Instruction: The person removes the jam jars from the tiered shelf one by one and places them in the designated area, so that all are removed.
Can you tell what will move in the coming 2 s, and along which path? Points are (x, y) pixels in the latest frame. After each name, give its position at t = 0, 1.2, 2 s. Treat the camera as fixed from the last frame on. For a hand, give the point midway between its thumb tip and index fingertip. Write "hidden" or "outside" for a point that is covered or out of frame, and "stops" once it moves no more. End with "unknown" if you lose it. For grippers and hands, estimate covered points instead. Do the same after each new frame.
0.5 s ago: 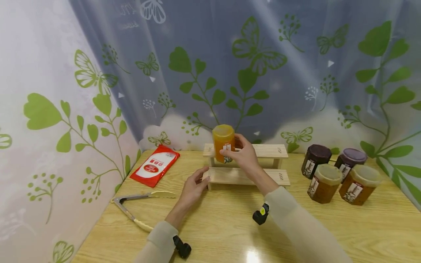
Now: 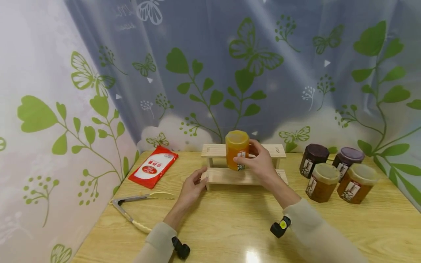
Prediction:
orange jam jar with yellow lid: (237, 150) (330, 161) hidden
right hand: (237, 149) (325, 159) unknown

